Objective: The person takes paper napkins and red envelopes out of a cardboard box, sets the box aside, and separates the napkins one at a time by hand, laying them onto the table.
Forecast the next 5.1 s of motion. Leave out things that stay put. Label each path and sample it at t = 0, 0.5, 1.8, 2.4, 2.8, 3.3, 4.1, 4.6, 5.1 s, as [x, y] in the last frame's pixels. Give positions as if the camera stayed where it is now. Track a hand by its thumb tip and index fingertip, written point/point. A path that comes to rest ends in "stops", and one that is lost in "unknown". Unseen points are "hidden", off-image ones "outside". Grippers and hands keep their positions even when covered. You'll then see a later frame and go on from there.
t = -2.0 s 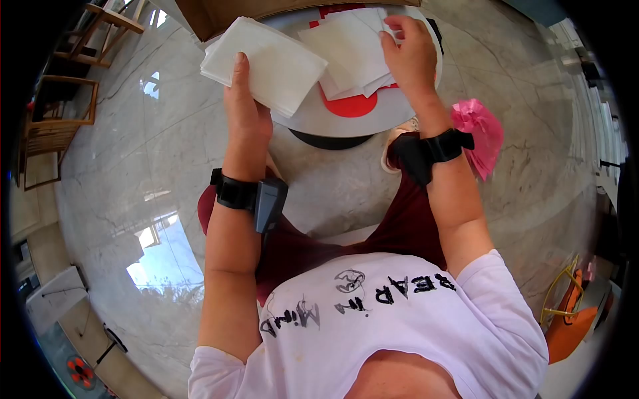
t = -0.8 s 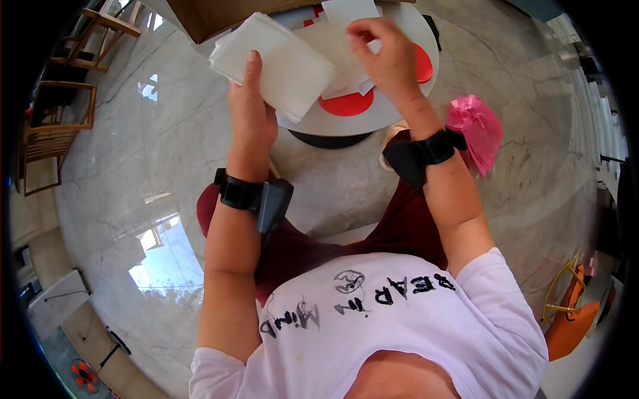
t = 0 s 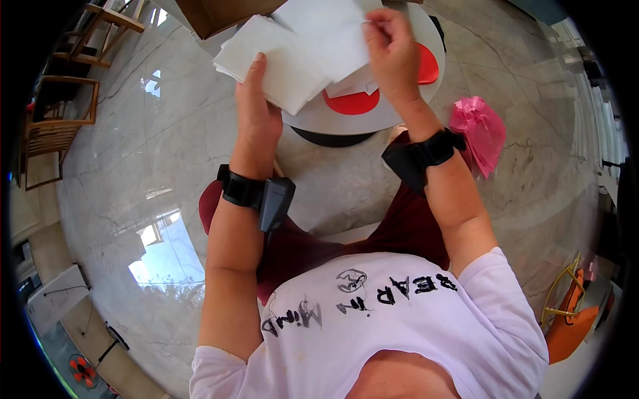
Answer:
stack of white napkins: [272, 65] [275, 62] [278, 61] [279, 63] [254, 62] [278, 63] [279, 66] [285, 64] [280, 60]
white paper napkin: [327, 35] [373, 27] [373, 27] [373, 27] hidden hidden hidden hidden hidden
white paper napkin: hidden hidden hidden [302, 49] [345, 34] [343, 25] hidden hidden hidden
white paper napkin: hidden hidden hidden hidden hidden hidden [297, 53] [340, 24] hidden
left hand: [257, 55]/[265, 49] [266, 56]/[262, 47] [261, 53]/[265, 48] [259, 52]/[272, 46] [238, 59]/[241, 52] [262, 52]/[264, 48] [263, 56]/[267, 49] [271, 57]/[274, 50] [255, 58]/[260, 53]
right hand: [367, 26]/[372, 17] [320, 58]/[329, 50] [314, 62]/[326, 50] [327, 49]/[338, 44] [377, 26]/[386, 14] [324, 53]/[331, 47] [330, 49]/[337, 36] [316, 66]/[322, 59] [373, 30]/[377, 26]

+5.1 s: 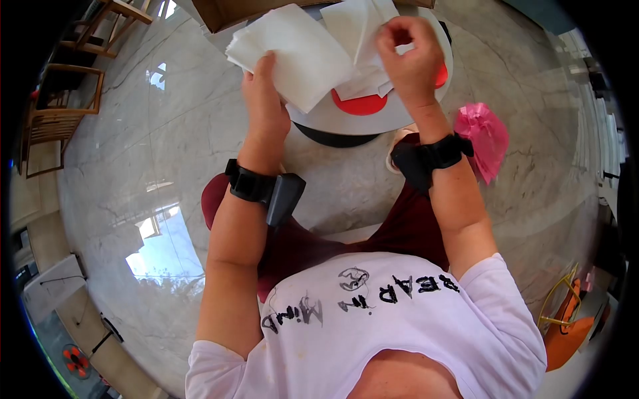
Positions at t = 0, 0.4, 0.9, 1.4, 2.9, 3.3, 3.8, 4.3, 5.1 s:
stack of white napkins: [292, 57] [293, 55] [273, 58] [300, 62] [233, 60] [243, 59] [258, 58] [221, 62] [245, 61]
white paper napkin: [355, 34] [356, 19] hidden hidden hidden hidden hidden hidden hidden
white paper napkin: hidden hidden [375, 36] [364, 21] hidden hidden hidden hidden hidden
white paper napkin: hidden hidden hidden hidden [389, 27] [394, 23] [382, 22] [331, 48] [325, 92]
left hand: [267, 53]/[271, 49] [271, 49]/[274, 44] [248, 52]/[255, 45] [257, 51]/[285, 42] [192, 73]/[210, 51] [204, 63]/[219, 43] [223, 55]/[237, 47] [192, 68]/[203, 56] [217, 61]/[228, 49]
right hand: [385, 32]/[390, 29] [354, 39]/[367, 27] [399, 26]/[406, 16] [331, 57]/[337, 51] [411, 27]/[418, 23] [414, 22]/[415, 19] [412, 24]/[410, 20] [358, 50]/[357, 45] [384, 24]/[374, 18]

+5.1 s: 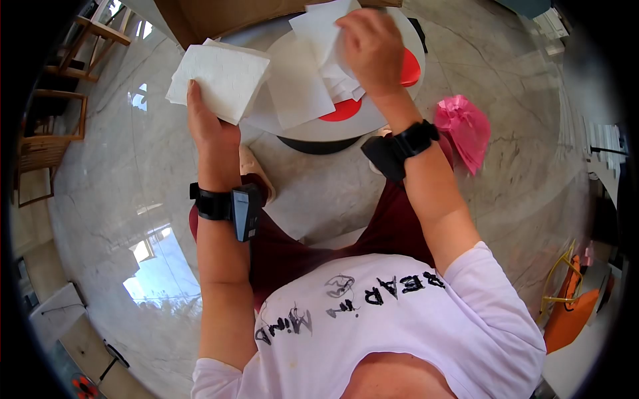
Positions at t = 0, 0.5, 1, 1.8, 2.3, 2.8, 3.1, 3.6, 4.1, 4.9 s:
stack of white napkins: [220, 80] [224, 79] [256, 76] [273, 77] [235, 74] [250, 73] [256, 75] [220, 72] [220, 74] [261, 76]
white paper napkin: [332, 35] [355, 43] [327, 42] [327, 42] hidden hidden hidden hidden hidden hidden
white paper napkin: hidden hidden hidden [275, 75] [310, 43] [315, 26] [315, 26] hidden hidden hidden
white paper napkin: hidden hidden hidden hidden hidden hidden [263, 68] [302, 61] hidden hidden
white paper napkin: hidden hidden hidden hidden hidden hidden hidden hidden [286, 40] [306, 30]
left hand: [192, 82]/[203, 69] [195, 80]/[205, 69] [227, 64]/[242, 61] [228, 72]/[258, 60] [190, 86]/[211, 59] [201, 76]/[230, 58] [211, 78]/[235, 59] [163, 91]/[186, 56] [170, 88]/[192, 58] [215, 79]/[239, 62]
right hand: [351, 29]/[341, 24] [382, 16]/[392, 12] [347, 28]/[350, 12] [307, 60]/[309, 55] [342, 36]/[346, 32] [293, 70]/[296, 62] [302, 58]/[307, 54] [329, 37]/[340, 29] [328, 42]/[332, 44] [299, 76]/[302, 70]

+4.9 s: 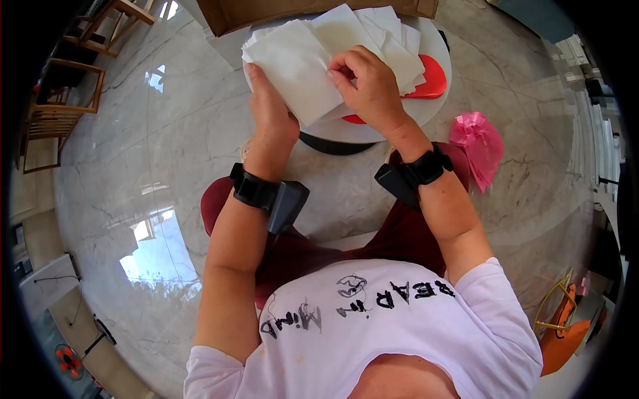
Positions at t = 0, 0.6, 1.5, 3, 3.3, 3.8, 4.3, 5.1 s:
stack of white napkins: [293, 70] [269, 63] [264, 62] [252, 61] [286, 66] [296, 71] [302, 73] [290, 65]
white paper napkin: [298, 70] [359, 42] hidden hidden hidden hidden hidden hidden
white paper napkin: hidden hidden hidden hidden [291, 67] [357, 33] [357, 33] hidden
white paper napkin: hidden hidden hidden hidden hidden hidden [307, 74] [351, 28]
left hand: [247, 66]/[271, 53] [217, 67]/[241, 42] [213, 70]/[238, 42] [195, 69]/[223, 37] [236, 67]/[261, 51] [251, 67]/[277, 54] [257, 64]/[284, 53] [234, 65]/[263, 40]
right hand: [332, 75]/[336, 69] [395, 35]/[404, 28] [394, 39]/[403, 35] [359, 55]/[367, 44] [331, 70]/[340, 59] [336, 72]/[341, 70] [336, 75]/[339, 71] [347, 61]/[352, 48]

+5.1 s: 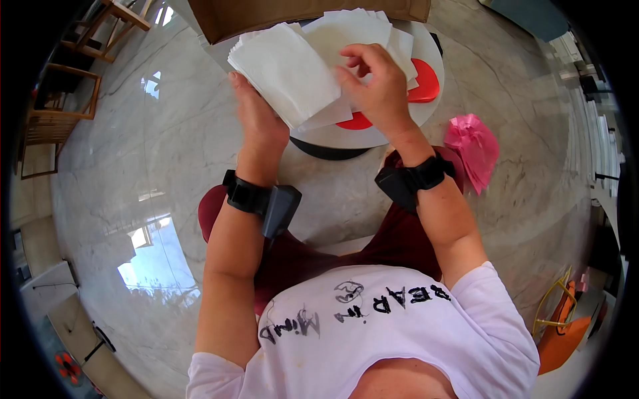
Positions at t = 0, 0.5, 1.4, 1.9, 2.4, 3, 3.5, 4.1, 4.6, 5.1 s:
stack of white napkins: [285, 73] [288, 77] [285, 76] [277, 76] [272, 69] [282, 72] [291, 76] [286, 72] [293, 75] [270, 70]
white paper napkin: hidden [321, 67] [349, 37] hidden hidden hidden hidden hidden hidden hidden
white paper napkin: hidden hidden hidden [313, 64] [333, 40] [333, 40] hidden hidden hidden hidden
white paper napkin: hidden hidden hidden hidden hidden hidden [298, 68] [345, 43] hidden hidden
white paper napkin: hidden hidden hidden hidden hidden hidden hidden hidden [299, 76] [370, 48]
left hand: [230, 73]/[258, 48] [237, 74]/[265, 52] [239, 73]/[262, 54] [228, 72]/[255, 53] [221, 73]/[245, 48] [229, 74]/[253, 52] [243, 72]/[269, 53] [234, 71]/[258, 52] [245, 71]/[273, 57] [219, 79]/[242, 54]
right hand: [341, 68]/[346, 55] [357, 54]/[364, 51] [330, 76]/[338, 72] [350, 59]/[358, 53] [328, 76]/[341, 61] [336, 69]/[347, 62] [338, 67]/[347, 62] [355, 60]/[366, 49] [335, 71]/[340, 68] [392, 49]/[398, 41]

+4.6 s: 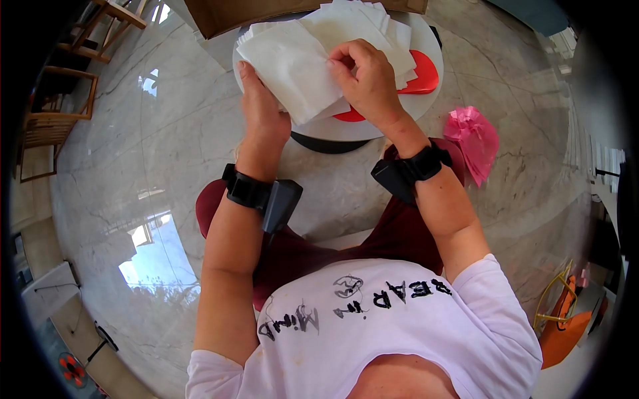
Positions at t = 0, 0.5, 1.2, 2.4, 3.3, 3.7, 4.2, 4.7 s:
stack of white napkins: [290, 68] [266, 63] [292, 71] [268, 63] [295, 70] [284, 69] [294, 68] [293, 73]
white paper napkin: [296, 68] [367, 39] [359, 24] hidden hidden hidden hidden hidden
white paper napkin: hidden hidden hidden [375, 35] [352, 28] hidden hidden hidden
white paper napkin: hidden hidden hidden hidden [301, 71] [362, 44] [355, 26] hidden
left hand: [241, 64]/[269, 50] [214, 73]/[238, 47] [246, 65]/[272, 51] [214, 68]/[243, 41] [260, 64]/[287, 55] [232, 68]/[259, 48] [253, 60]/[282, 50] [253, 64]/[281, 52]
right hand: [332, 62]/[337, 59] [391, 40]/[397, 32] [324, 69]/[332, 62] [395, 46]/[398, 45] [323, 74]/[325, 71] [385, 47]/[391, 44] [327, 73]/[327, 63] [347, 63]/[352, 57]

